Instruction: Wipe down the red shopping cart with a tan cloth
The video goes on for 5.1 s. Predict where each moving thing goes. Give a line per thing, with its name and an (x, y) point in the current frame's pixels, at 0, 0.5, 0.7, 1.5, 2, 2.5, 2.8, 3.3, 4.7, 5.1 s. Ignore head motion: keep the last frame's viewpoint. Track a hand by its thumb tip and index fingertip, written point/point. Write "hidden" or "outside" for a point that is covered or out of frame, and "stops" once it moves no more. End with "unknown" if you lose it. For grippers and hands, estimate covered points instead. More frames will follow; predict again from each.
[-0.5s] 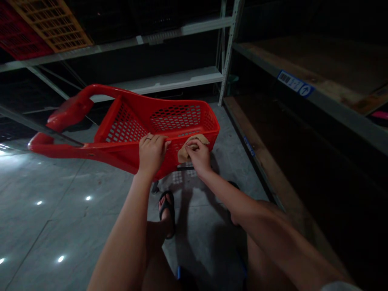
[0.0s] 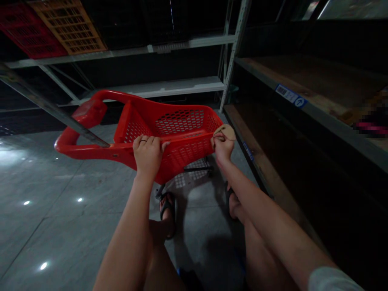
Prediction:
red shopping cart: (156, 136) (156, 135) (156, 135) (156, 136) (156, 134) (155, 135) (156, 134) (156, 136) (151, 139) (149, 134)
tan cloth: (225, 133) (232, 132) (218, 137) (210, 155) (209, 147) (197, 140) (186, 150) (217, 137) hidden (152, 150)
left hand: (167, 141)/(164, 145) (167, 142)/(165, 143) (168, 141)/(165, 142) (167, 142)/(165, 143) (167, 141)/(164, 143) (167, 140)/(164, 143) (167, 140)/(166, 143) (166, 142)/(166, 143) (106, 142)/(78, 131) (98, 134)/(84, 126)
right hand: (214, 139)/(214, 137) (231, 133)/(232, 130) (211, 144)/(212, 141) (213, 150)/(213, 149) (202, 152)/(211, 143) (193, 149)/(190, 145) (182, 157)/(176, 152) (216, 135)/(214, 133) unknown

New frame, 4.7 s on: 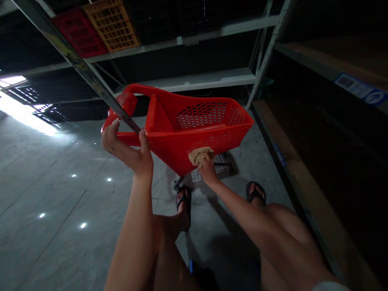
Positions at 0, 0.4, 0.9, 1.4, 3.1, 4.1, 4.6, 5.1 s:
red shopping cart: (182, 131) (179, 126) (180, 138) (186, 145) (212, 176) (212, 172) (212, 158) (206, 142)
tan cloth: hidden (179, 143) (215, 134) (190, 143) (291, 153) (255, 162) (231, 153) (251, 106)
left hand: (144, 131)/(122, 119) (136, 123)/(125, 115) (144, 135)/(136, 134) (151, 144)/(138, 142) (178, 187)/(161, 186) (186, 176)/(168, 170) (209, 164)/(203, 146) (217, 156)/(204, 161)

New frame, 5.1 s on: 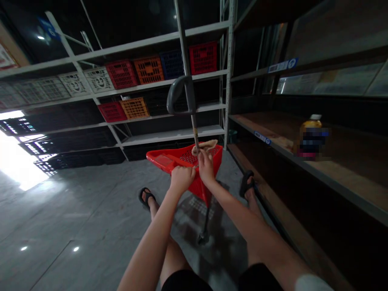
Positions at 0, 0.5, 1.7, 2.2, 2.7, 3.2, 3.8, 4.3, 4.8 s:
red shopping cart: (189, 163) (185, 166) (207, 170) (212, 169) (214, 170) (212, 172) (213, 172) (217, 170) (212, 171)
tan cloth: (205, 147) hidden (241, 158) (222, 161) (244, 157) (214, 159) (244, 160) (204, 176) (194, 179)
left hand: (194, 168)/(190, 175) (209, 165)/(204, 169) (187, 165)/(183, 172) (199, 167)/(194, 176) (199, 166)/(195, 175) (199, 167)/(195, 176) (199, 167)/(195, 176) (196, 169)/(196, 158) (189, 181)/(199, 177)

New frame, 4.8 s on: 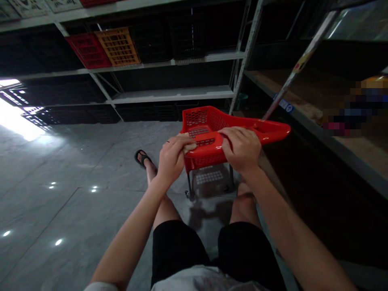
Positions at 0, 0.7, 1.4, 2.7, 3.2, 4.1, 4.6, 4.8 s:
red shopping cart: (212, 139) (209, 142) (204, 143) (207, 139) (206, 137) (210, 137) stops
tan cloth: (189, 147) (189, 141) (194, 153) (172, 145) (226, 155) (224, 136) (207, 149) (217, 166)
left hand: (182, 150)/(195, 146) (183, 142)/(186, 143) (190, 146)/(194, 144) (182, 129)/(181, 132) (218, 135)/(222, 137) (221, 121)/(220, 120) (199, 148)/(199, 144) (211, 147)/(211, 146)
right hand: (224, 139)/(217, 133) (227, 137)/(221, 140) (243, 130)/(249, 140) (240, 127)/(240, 137) (241, 130)/(241, 136) (234, 139)/(231, 139) (235, 140)/(232, 140) (237, 140)/(234, 140)

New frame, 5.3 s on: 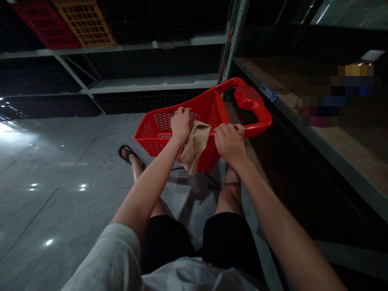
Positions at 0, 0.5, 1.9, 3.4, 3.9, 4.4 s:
red shopping cart: (193, 131) (193, 132) (187, 141) (181, 142) (177, 137) (174, 122)
tan cloth: (194, 145) (160, 148) (218, 152) (210, 143) (210, 127) (187, 137)
left hand: (191, 116)/(193, 112) (157, 144)/(157, 145) (210, 148)/(210, 147) (213, 158)/(227, 153) (209, 142)/(223, 139) (184, 151)/(194, 150)
right hand: (215, 133)/(213, 134) (216, 134)/(213, 133) (223, 142)/(221, 141) (233, 122)/(230, 129) (227, 111)/(224, 118) (199, 116)/(199, 120)

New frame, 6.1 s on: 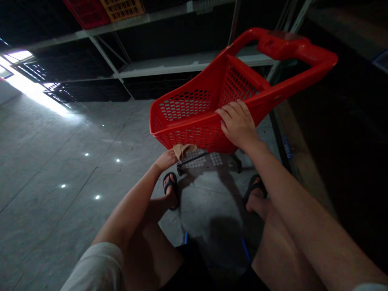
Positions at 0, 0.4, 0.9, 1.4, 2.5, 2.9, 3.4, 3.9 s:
red shopping cart: (215, 107) (215, 106) (215, 106) (217, 107) (229, 108) (229, 105) (234, 105) (235, 103)
tan cloth: (184, 150) (183, 134) (166, 129) (179, 137) (203, 150) (243, 120) (266, 118) (267, 118)
left hand: (179, 154)/(185, 153) (173, 142)/(181, 135) (163, 136)/(165, 133) (178, 145)/(181, 143) (210, 150)/(204, 154) (234, 130)/(237, 126) (258, 127)/(263, 122) (259, 130)/(264, 124)
right hand: (221, 120)/(212, 110) (222, 121)/(215, 110) (222, 122)/(215, 110) (224, 122)/(216, 109) (233, 124)/(219, 113) (278, 99)/(266, 94) (287, 100)/(268, 95) (290, 98)/(274, 88)

